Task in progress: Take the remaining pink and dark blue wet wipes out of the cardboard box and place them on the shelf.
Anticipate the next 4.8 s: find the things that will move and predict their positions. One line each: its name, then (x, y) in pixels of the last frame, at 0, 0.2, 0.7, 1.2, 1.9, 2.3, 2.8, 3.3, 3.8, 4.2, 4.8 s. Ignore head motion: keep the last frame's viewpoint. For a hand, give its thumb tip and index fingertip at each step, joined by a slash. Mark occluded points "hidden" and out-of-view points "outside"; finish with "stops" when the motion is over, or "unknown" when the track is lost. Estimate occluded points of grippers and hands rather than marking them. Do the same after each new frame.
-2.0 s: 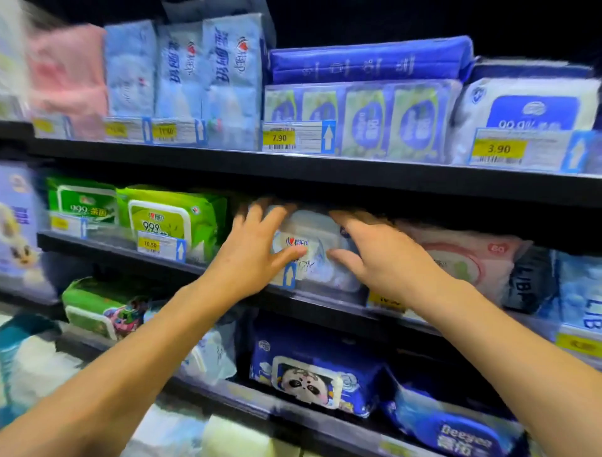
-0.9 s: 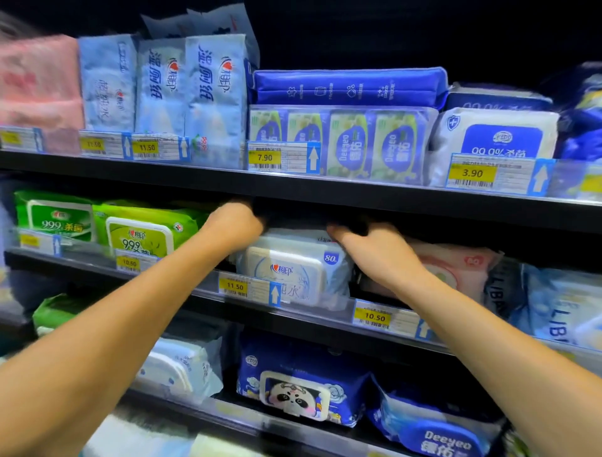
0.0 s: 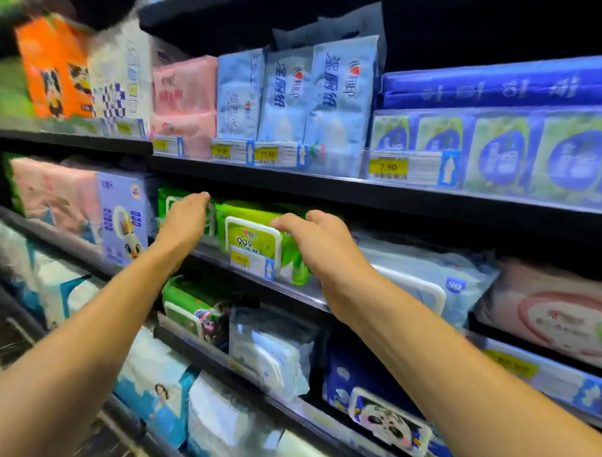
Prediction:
lime green wet wipes pack: (262, 243) (265, 230) (275, 248) (273, 237) (280, 244) (318, 252) (318, 252) hidden hidden hidden hidden
pink wet wipes pack with oval lid: (555, 316) (555, 316) (555, 316) (555, 316) (555, 316) (559, 317) (571, 316) (549, 311) stops
left hand: (208, 192)/(218, 207) (225, 195)/(222, 208) (259, 199)/(261, 208) (270, 199)/(263, 219) (275, 221)/(246, 241) (485, 306)/(472, 289) (600, 333)/(558, 275) outside outside outside outside
right hand: (268, 216)/(283, 221) (273, 230)/(293, 238) (309, 206)/(326, 218) (281, 225)/(293, 222) (308, 254)/(329, 233) outside outside outside outside outside unknown

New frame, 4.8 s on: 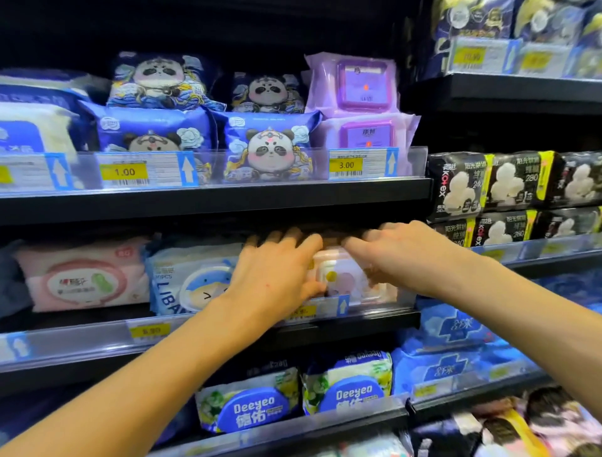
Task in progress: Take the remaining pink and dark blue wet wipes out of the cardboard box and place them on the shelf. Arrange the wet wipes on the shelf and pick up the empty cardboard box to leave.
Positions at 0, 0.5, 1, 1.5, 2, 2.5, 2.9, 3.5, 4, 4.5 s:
peach baby wipes pack: (343, 275) (341, 271) (342, 272) (324, 269) (355, 272) stops
left hand: (328, 279)/(319, 241) (342, 284)/(300, 272) (318, 275)/(305, 240) (293, 296)/(273, 242) (193, 454)/(175, 373) outside outside outside outside outside
right hand: (365, 273)/(348, 243) (344, 301)/(372, 270) (367, 287)/(380, 257) (346, 294)/(339, 254) (272, 443)/(274, 343) outside outside outside outside outside

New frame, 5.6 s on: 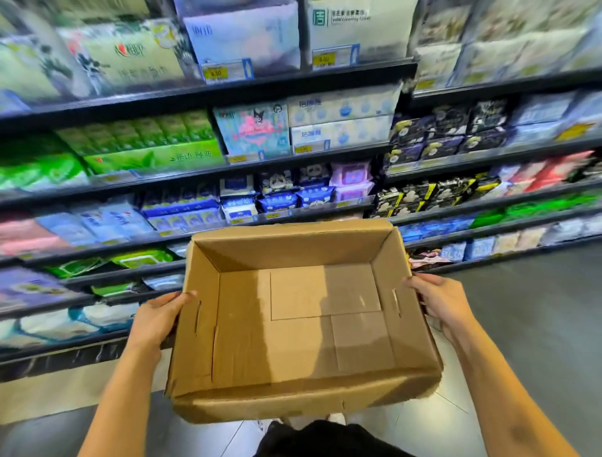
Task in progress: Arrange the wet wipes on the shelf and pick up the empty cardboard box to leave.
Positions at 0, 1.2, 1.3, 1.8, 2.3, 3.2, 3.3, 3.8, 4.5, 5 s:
empty cardboard box: (301, 318) (290, 341) (287, 347) (312, 384) (420, 456) outside outside outside outside outside
left hand: (196, 291)/(189, 290) (223, 253)/(218, 250) (227, 254)/(224, 251) (277, 260)/(274, 260) (373, 287)/(365, 284) (547, 271)/(525, 271) (565, 258)/(541, 259) outside outside outside
right hand: (405, 283)/(403, 283) (450, 347)/(446, 348) (452, 361)/(446, 363) outside outside outside outside outside outside outside

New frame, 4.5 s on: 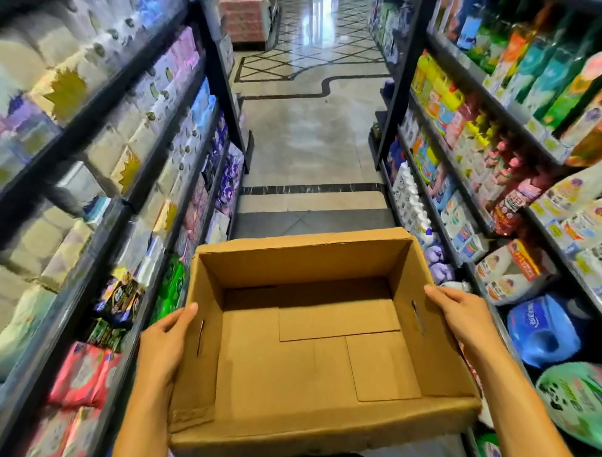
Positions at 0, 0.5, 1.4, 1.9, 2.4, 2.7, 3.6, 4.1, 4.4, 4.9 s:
empty cardboard box: (315, 341) (287, 205) (312, 89) (309, 50) (316, 27) (308, 15) outside outside outside outside
left hand: (198, 296)/(196, 301) (211, 169)/(210, 180) (263, 68)/(261, 77) (268, 35)/(265, 44) (280, 15)/(282, 19) (274, 7)/(272, 15) outside outside outside outside/(193, 4)
right hand: (423, 281)/(422, 283) (365, 179)/(370, 186) (359, 70)/(360, 76) (349, 38)/(350, 42) (346, 15)/(349, 24) (336, 3)/(337, 6) outside outside outside outside

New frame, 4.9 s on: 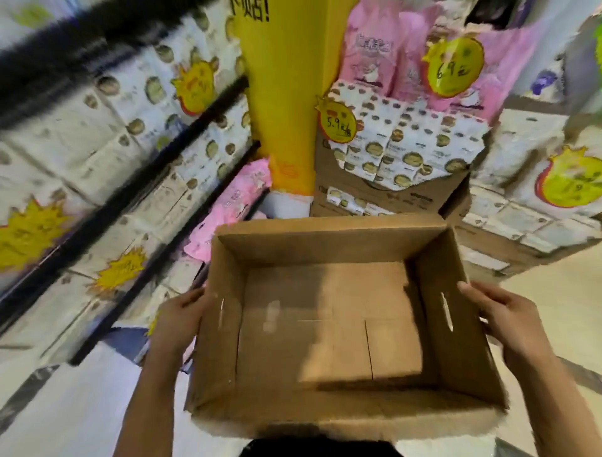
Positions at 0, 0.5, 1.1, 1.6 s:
empty cardboard box: (337, 322) (301, 275) (278, 305) (266, 309)
left hand: (218, 288)/(217, 286) (203, 315)/(200, 319) (239, 341)/(230, 350) (236, 347)/(230, 352)
right hand: (456, 284)/(458, 285) (347, 205)/(354, 203) (307, 258)/(308, 261) (283, 270)/(284, 269)

